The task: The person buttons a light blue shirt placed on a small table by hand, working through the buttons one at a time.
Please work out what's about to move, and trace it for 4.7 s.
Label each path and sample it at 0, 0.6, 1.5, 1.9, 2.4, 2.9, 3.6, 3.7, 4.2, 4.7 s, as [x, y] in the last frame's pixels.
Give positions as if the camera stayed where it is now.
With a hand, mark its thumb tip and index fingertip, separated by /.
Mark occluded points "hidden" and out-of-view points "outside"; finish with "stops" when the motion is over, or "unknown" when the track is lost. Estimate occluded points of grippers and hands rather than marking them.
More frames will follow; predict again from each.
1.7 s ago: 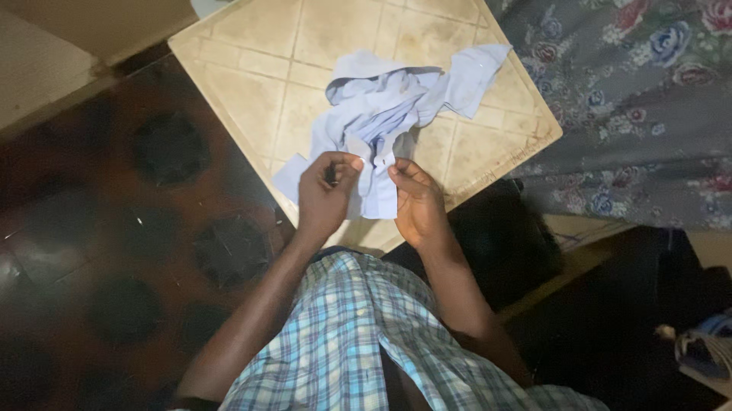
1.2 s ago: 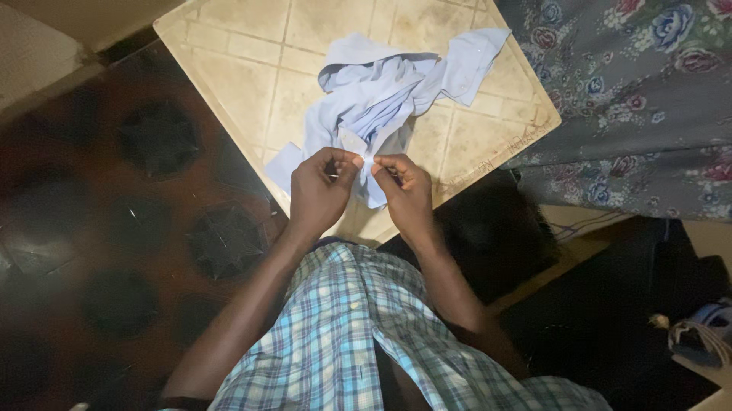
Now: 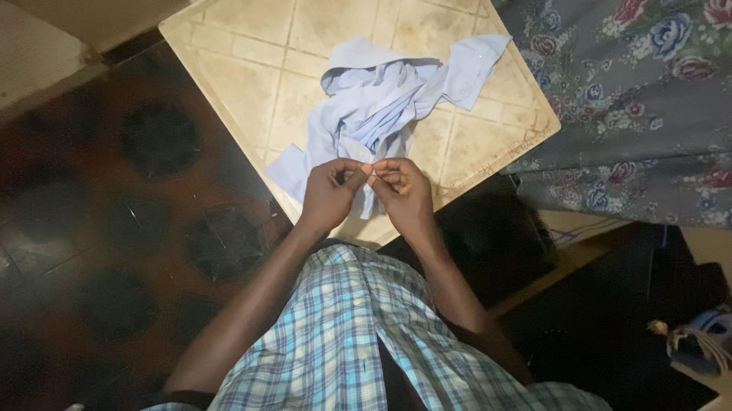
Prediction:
left hand: [368, 169]/[368, 173] [364, 167]/[368, 169] [367, 167]/[368, 166] [383, 202]/[381, 198] [365, 178]/[367, 179] [364, 162]/[359, 168] [368, 164]/[357, 165] [370, 163]/[359, 165] [368, 163]/[362, 164] [370, 166]/[365, 166]
right hand: [370, 178]/[376, 166] [373, 172]/[376, 162] [382, 173]/[382, 167] [383, 176]/[383, 173] [382, 180]/[382, 170] [388, 177]/[393, 164] [375, 164]/[376, 160] [378, 164]/[377, 159] [376, 168]/[379, 163] [374, 169]/[376, 168]

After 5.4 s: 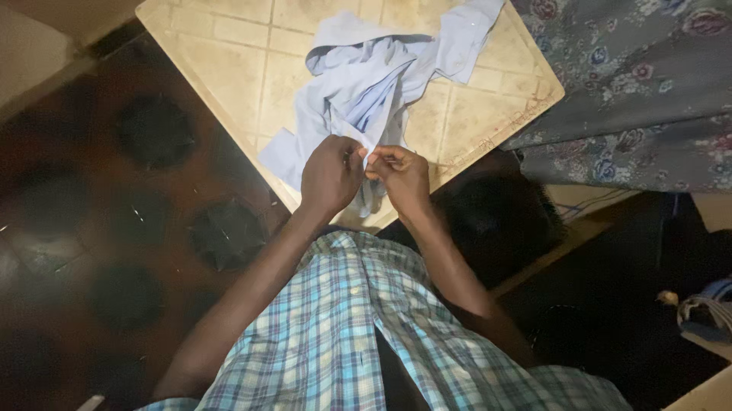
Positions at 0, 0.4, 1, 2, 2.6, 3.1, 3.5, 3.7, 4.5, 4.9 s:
light blue shirt: [364, 89] [364, 90] [365, 91] [371, 95] [368, 95] [367, 101] [365, 99] [366, 99] [367, 104] [364, 115]
left hand: [363, 150]/[358, 150] [365, 153]/[361, 154] [360, 148]/[355, 151] [362, 133]/[360, 131] [362, 143]/[364, 146] [357, 152]/[358, 145] [354, 151]/[361, 158] [360, 150]/[360, 151] [361, 151]/[357, 153] [361, 158]/[356, 162]
right hand: [372, 158]/[371, 153] [373, 159]/[375, 156] [368, 161]/[371, 154] [374, 135]/[377, 131] [370, 146]/[375, 140] [371, 151]/[374, 145] [361, 159]/[364, 149] [373, 147]/[374, 142] [369, 154]/[374, 152] [370, 163]/[377, 162]

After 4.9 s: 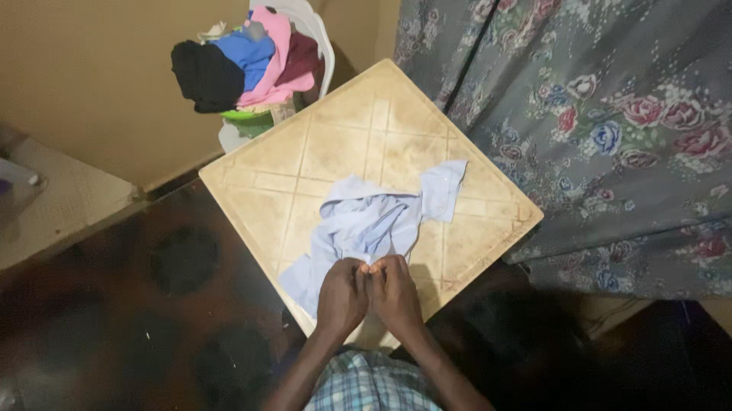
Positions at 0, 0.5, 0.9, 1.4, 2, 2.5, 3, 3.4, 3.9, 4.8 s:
left hand: [365, 264]/[361, 267] [368, 265]/[364, 268] [366, 264]/[362, 264] [372, 281]/[369, 275] [363, 268]/[367, 265] [360, 261]/[352, 265] [366, 262]/[360, 266] [364, 256]/[358, 258] stops
right hand: [373, 268]/[379, 267] [378, 265]/[375, 269] [381, 264]/[378, 263] [379, 264]/[384, 248] [382, 273]/[382, 255] [400, 252]/[404, 257] [376, 260]/[380, 256] [377, 254]/[378, 250] [374, 256]/[373, 253] [385, 258]/[381, 252]

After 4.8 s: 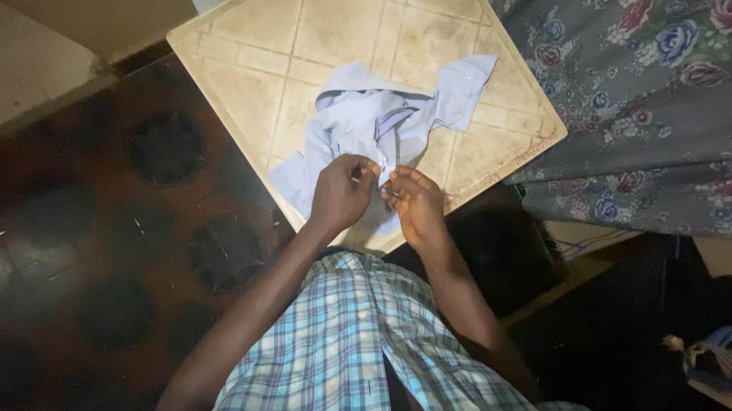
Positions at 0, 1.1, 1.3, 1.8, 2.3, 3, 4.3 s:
left hand: [377, 169]/[370, 169] [374, 170]/[369, 168] [379, 171]/[371, 172] [370, 168]/[372, 174] [371, 170]/[370, 174] [368, 173]/[366, 172] [371, 193]/[369, 187]
right hand: [395, 175]/[390, 169] [384, 180]/[383, 171] stops

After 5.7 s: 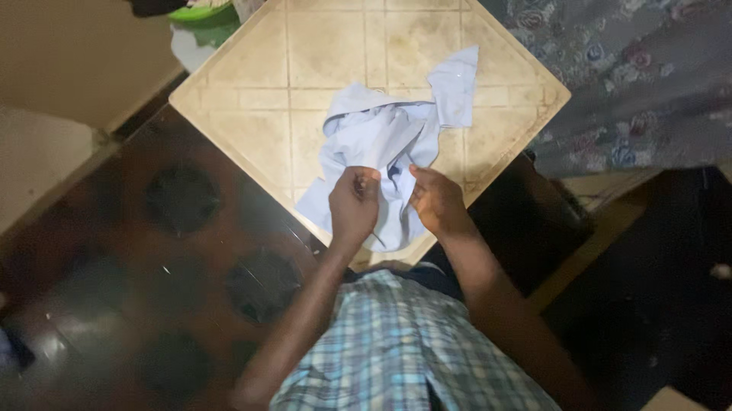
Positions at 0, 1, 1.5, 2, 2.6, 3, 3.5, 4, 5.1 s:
light blue shirt: [379, 148] [418, 115] [368, 144] [363, 148] [363, 146] [367, 147] [364, 144] stops
left hand: [374, 175]/[371, 176] [373, 105]/[364, 107] [370, 189]/[361, 191] [371, 184]/[365, 185] [366, 181]/[364, 178] [367, 179]/[366, 174] [368, 183]/[373, 177] [367, 181]/[369, 176] [372, 201]/[371, 200]
right hand: [413, 165]/[411, 169] [471, 91]/[475, 79] [401, 177]/[397, 172] [380, 174]/[386, 171] [382, 182]/[379, 173] [381, 182]/[377, 173] [374, 188]/[379, 177] [370, 186]/[378, 180] [375, 188]/[381, 186]

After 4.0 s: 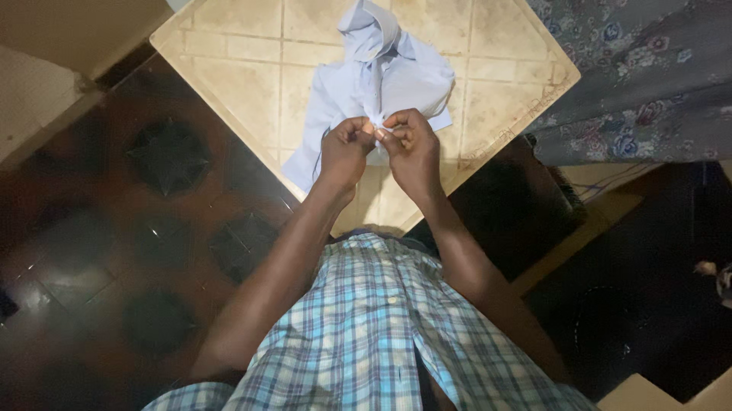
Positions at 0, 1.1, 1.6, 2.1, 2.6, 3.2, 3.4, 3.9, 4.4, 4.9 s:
light blue shirt: [374, 87] [373, 95] [371, 98] [370, 105] [371, 104] [371, 105] [371, 104] [371, 105] [373, 109] [368, 98]
left hand: [375, 130]/[378, 126] [378, 151]/[377, 152] [387, 176]/[388, 174] [374, 150]/[375, 156] [369, 140]/[377, 139] [376, 146]/[381, 144] [377, 145]/[378, 144] [363, 139]/[354, 141] [359, 129]/[353, 134] [368, 116]/[361, 121]
right hand: [378, 132]/[387, 126] [383, 138]/[389, 139] [388, 151]/[392, 152] [384, 158]/[391, 145] [381, 156]/[388, 137] [385, 145]/[384, 143] [381, 153]/[388, 140] [385, 150]/[386, 142] [411, 113]/[408, 119] [379, 115]/[383, 113]

